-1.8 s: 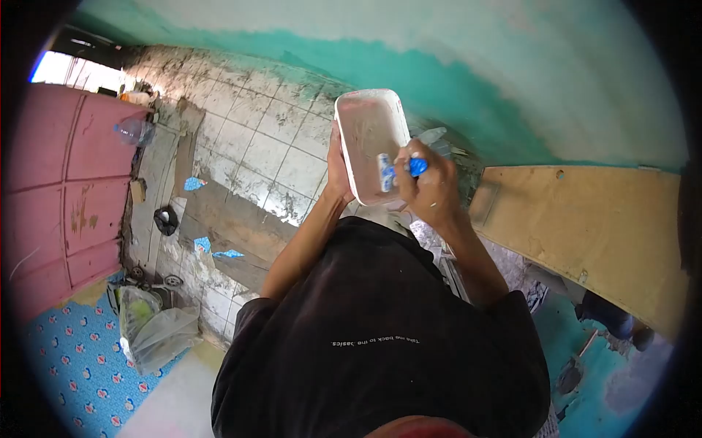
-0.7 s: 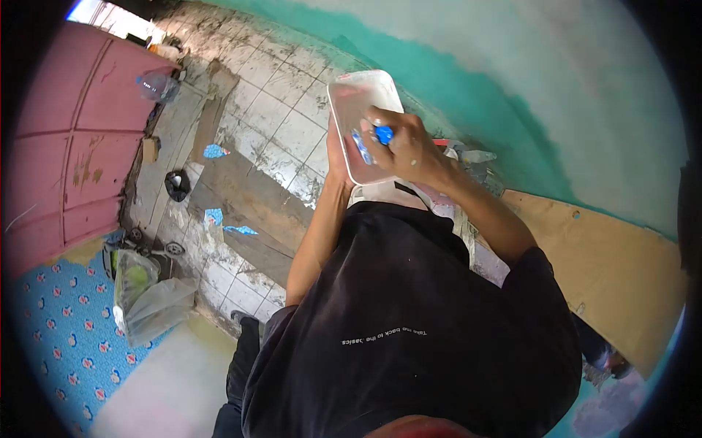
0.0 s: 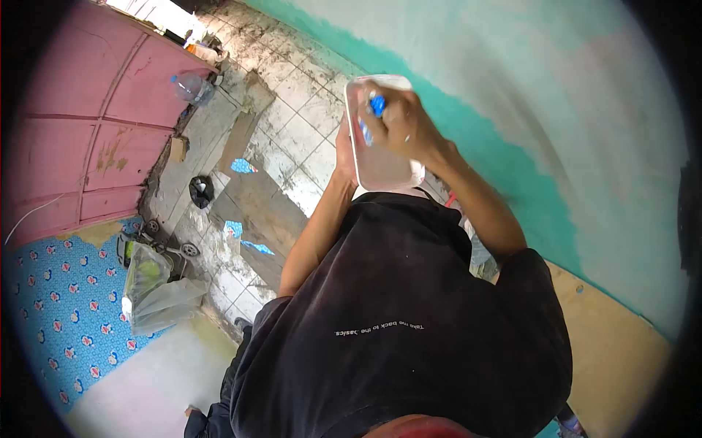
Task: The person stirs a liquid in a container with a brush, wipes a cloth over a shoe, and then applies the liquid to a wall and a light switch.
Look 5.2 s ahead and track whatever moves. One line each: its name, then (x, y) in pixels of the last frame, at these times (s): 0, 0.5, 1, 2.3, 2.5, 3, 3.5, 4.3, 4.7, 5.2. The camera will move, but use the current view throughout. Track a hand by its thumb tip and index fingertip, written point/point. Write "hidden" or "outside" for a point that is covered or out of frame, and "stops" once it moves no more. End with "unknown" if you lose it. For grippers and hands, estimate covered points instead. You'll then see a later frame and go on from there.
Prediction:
white rectangular plastic container: (383, 136) (362, 85) (331, 73) (199, 30) (193, 22) outside outside outside outside outside
blue-handled paintbrush: (372, 118) (374, 75) (347, 33) (178, 11) (174, 12) outside outside outside outside outside
left hand: (343, 110)/(370, 98) (331, 69)/(355, 58) (304, 62)/(328, 52) (179, 32)/(196, 20) (177, 25)/(193, 15) outside outside outside outside outside
right hand: (363, 113)/(370, 108) (369, 60)/(375, 61) (338, 30)/(346, 31) (176, 13)/(178, 9) (171, 8)/(176, 6) outside outside outside outside outside

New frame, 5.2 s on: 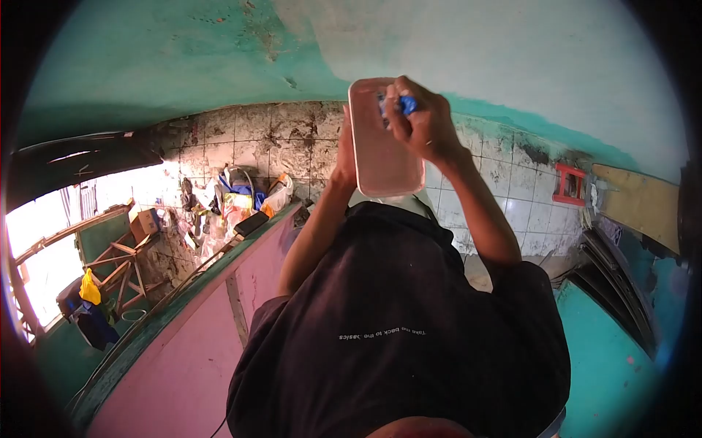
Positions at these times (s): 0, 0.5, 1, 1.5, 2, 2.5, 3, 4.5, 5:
white rectangular plastic container: (387, 138) (376, 138) (377, 120) (375, 107) (356, 109) (353, 111) (360, 118) stops
blue-handled paintbrush: (393, 107) (368, 107) (381, 117) (382, 127) (380, 115) (372, 104) (372, 93) (358, 82) (354, 73)
left hand: (344, 109)/(379, 100) (358, 115)/(366, 99) (332, 99)/(373, 87) (337, 85)/(376, 76) (319, 86)/(356, 73) (312, 91)/(349, 75) (318, 93)/(350, 79) (324, 97)/(355, 86) (328, 85)/(357, 69)
right hand: (387, 100)/(393, 102) (361, 100)/(371, 101) (379, 102)/(389, 110) (384, 105)/(387, 109) (373, 93)/(377, 94) (363, 76)/(373, 86) (364, 75)/(374, 78) (354, 76)/(363, 76) (351, 54)/(362, 60)

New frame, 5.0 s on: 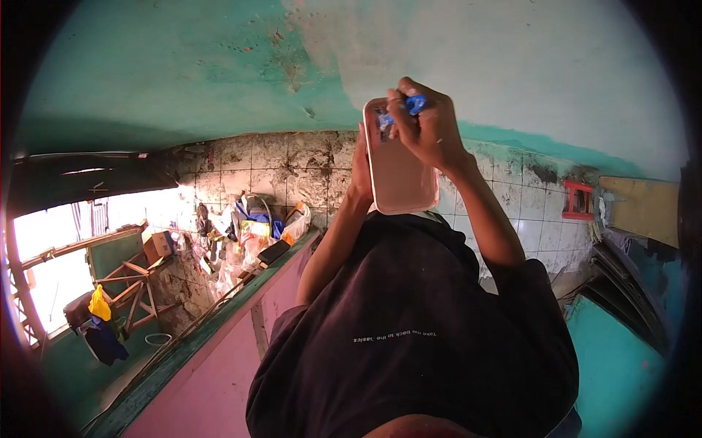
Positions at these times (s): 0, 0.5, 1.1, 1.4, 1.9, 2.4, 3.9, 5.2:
white rectangular plastic container: (400, 157) (388, 144) (382, 143) (386, 149) (389, 158) (385, 159) (383, 173) (429, 161)
blue-handled paintbrush: (396, 115) (401, 135) (384, 154) (400, 126) (407, 138) (395, 147) (399, 167) (451, 163)
left hand: (366, 124)/(392, 108) (375, 130)/(389, 118) (349, 125)/(380, 117) (351, 128)/(385, 120) (356, 136)/(387, 125) (345, 142)/(383, 132) (348, 153)/(376, 141) (405, 126)/(433, 127)
right hand: (393, 97)/(402, 103) (407, 153)/(404, 130) (390, 156)/(384, 149) (399, 127)/(402, 121) (397, 126)/(407, 130) (388, 138)/(398, 144) (394, 161)/(394, 156) (472, 174)/(469, 162)

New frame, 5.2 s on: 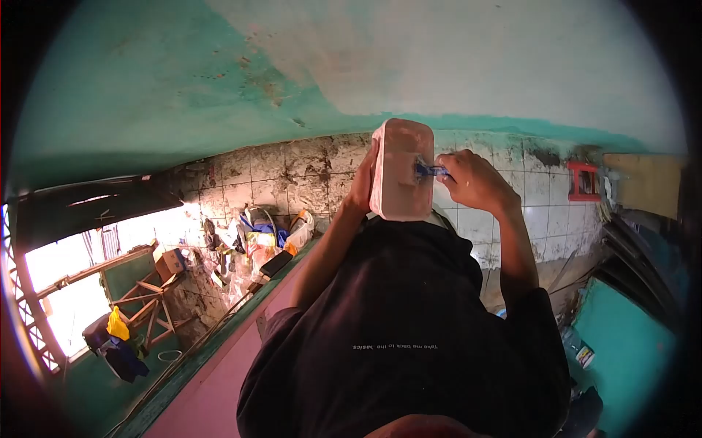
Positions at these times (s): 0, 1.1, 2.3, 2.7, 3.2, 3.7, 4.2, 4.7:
white rectangular plastic container: (403, 170) (492, 131) (489, 140) (493, 136) (484, 139) (500, 146) (508, 140) (501, 132)
blue-handled paintbrush: (426, 170) (508, 144) (513, 156) (518, 153) (526, 146) (534, 152) (533, 152) (528, 151)
left hand: (373, 137)/(404, 133) (464, 102)/(491, 105) (467, 120)/(478, 120) (469, 116)/(482, 118) (460, 115)/(477, 117) (482, 112)/(495, 118) (482, 112)/(501, 113) (470, 110)/(491, 109)
right hand: (449, 179)/(444, 166) (524, 153)/(521, 142) (527, 162)/(528, 155) (531, 160)/(533, 152) (541, 154)/(541, 146) (549, 158)/(545, 149) (548, 160)/(550, 151) (542, 163)/(542, 153)

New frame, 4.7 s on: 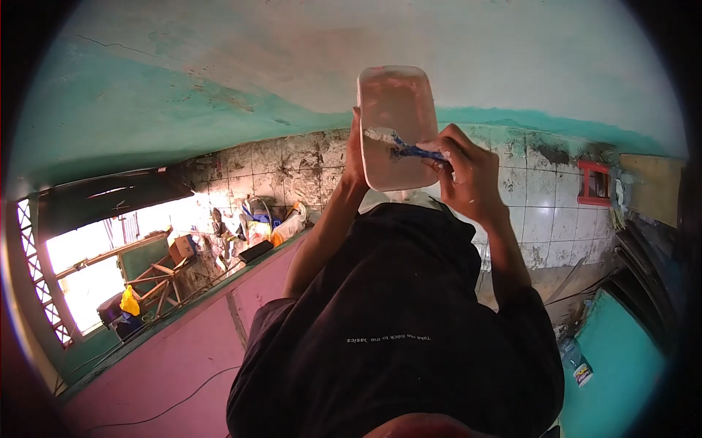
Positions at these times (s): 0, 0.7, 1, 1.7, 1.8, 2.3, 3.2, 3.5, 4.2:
white rectangular plastic container: (398, 128) (296, 137) (246, 148) (212, 158) (211, 160) (222, 162) (216, 163) (218, 161) (202, 154)
blue-handled paintbrush: (407, 149) (365, 108) (263, 78) (139, 11) (148, 6) (159, 21) (228, 20) (274, 51) (264, 39)
left hand: (348, 110)/(387, 103) (263, 133)/(285, 116) (220, 145)/(236, 129) (193, 149)/(207, 138) (194, 150)/(206, 140) (203, 149)/(219, 140) (196, 153)/(211, 142) (200, 150)/(214, 141) (185, 148)/(202, 130)
right hand: (437, 161)/(427, 149) (369, 130)/(374, 115) (268, 97)/(271, 72) (169, 36)/(133, 16) (171, 32)/(146, 11) (172, 40)/(162, 22) (235, 44)/(229, 23) (279, 61)/(285, 48) (270, 54)/(275, 42)

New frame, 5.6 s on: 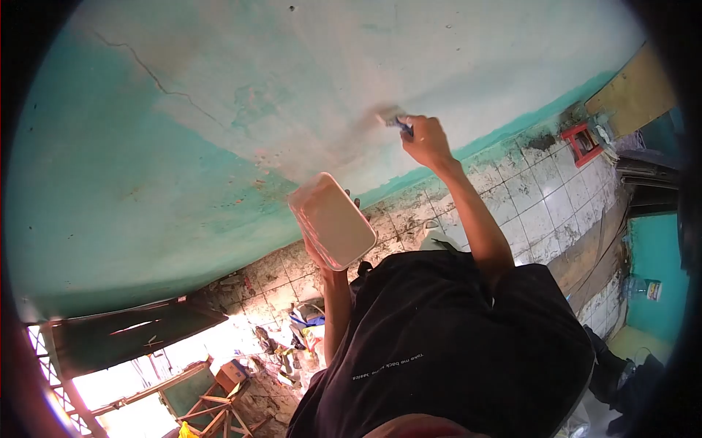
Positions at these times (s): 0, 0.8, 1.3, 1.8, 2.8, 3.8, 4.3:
white rectangular plastic container: (332, 221) (360, 209) (349, 204) (323, 223) (299, 233) (309, 221) (299, 226)
blue-handled paintbrush: (397, 123) (408, 104) (404, 119) (394, 164) (343, 80) (270, 13) (264, 20)
left hand: (303, 225)/(322, 192) (332, 213)/(350, 185) (318, 207)/(339, 177) (293, 219)/(319, 197) (272, 228)/(298, 206) (281, 216)/(306, 196) (272, 220)/(297, 203)
right hand: (407, 135)/(404, 125) (417, 128)/(411, 106) (414, 130)/(408, 115) (396, 156)/(394, 142) (372, 102)/(350, 74) (298, 36)/(291, 18) (290, 46)/(289, 18)

